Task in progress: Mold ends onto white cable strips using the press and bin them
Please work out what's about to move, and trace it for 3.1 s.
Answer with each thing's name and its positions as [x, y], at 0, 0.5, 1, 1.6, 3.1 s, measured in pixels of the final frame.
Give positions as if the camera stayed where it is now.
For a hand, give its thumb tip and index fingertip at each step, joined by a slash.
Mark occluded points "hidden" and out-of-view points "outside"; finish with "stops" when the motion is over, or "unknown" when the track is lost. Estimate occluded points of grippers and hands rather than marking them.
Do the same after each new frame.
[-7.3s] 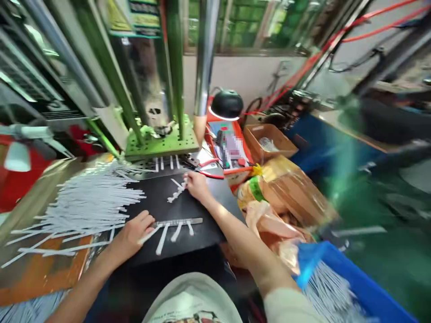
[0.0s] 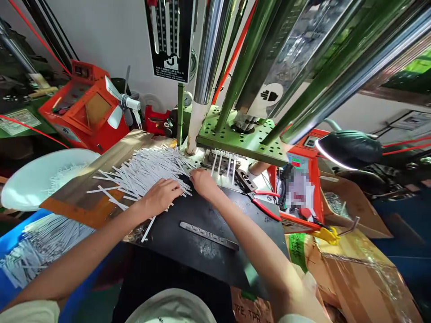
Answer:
white cable strip: hidden [209, 201] [234, 243] [229, 264] [219, 254]
white cable strip: hidden hidden [176, 253] [200, 258] [198, 246]
left hand: [176, 194]/[178, 196] [186, 192]/[184, 196] [192, 218]/[199, 215] [205, 230]/[208, 233] [198, 224]/[199, 225]
right hand: [191, 179]/[191, 180] [222, 215]/[220, 217] [219, 238]/[215, 236] [218, 241]/[212, 238] [226, 245]/[220, 241]

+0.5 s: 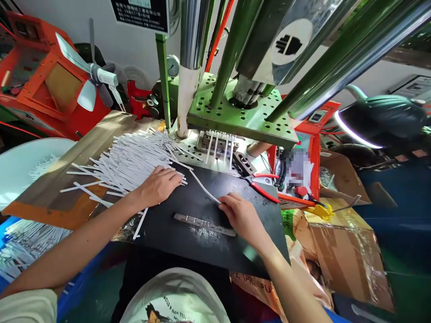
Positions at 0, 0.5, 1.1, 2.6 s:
white cable strip: [204, 188] [233, 232] [228, 254] [217, 245]
white cable strip: hidden [169, 255] [197, 253] [194, 238]
left hand: [178, 181]/[176, 185] [186, 212]/[194, 208] [201, 222]/[204, 224] [193, 215]/[194, 216]
right hand: [219, 202]/[217, 204] [217, 228]/[212, 226] [216, 230]/[209, 228] [224, 233]/[218, 230]

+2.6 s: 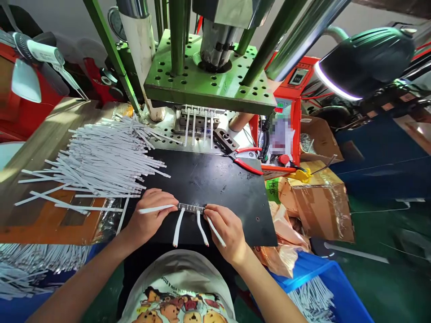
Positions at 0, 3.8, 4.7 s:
left hand: [175, 204]/[176, 205] [190, 116]/[195, 114] unknown
right hand: [209, 216]/[203, 214] [211, 112]/[203, 107] [251, 234]/[246, 215]

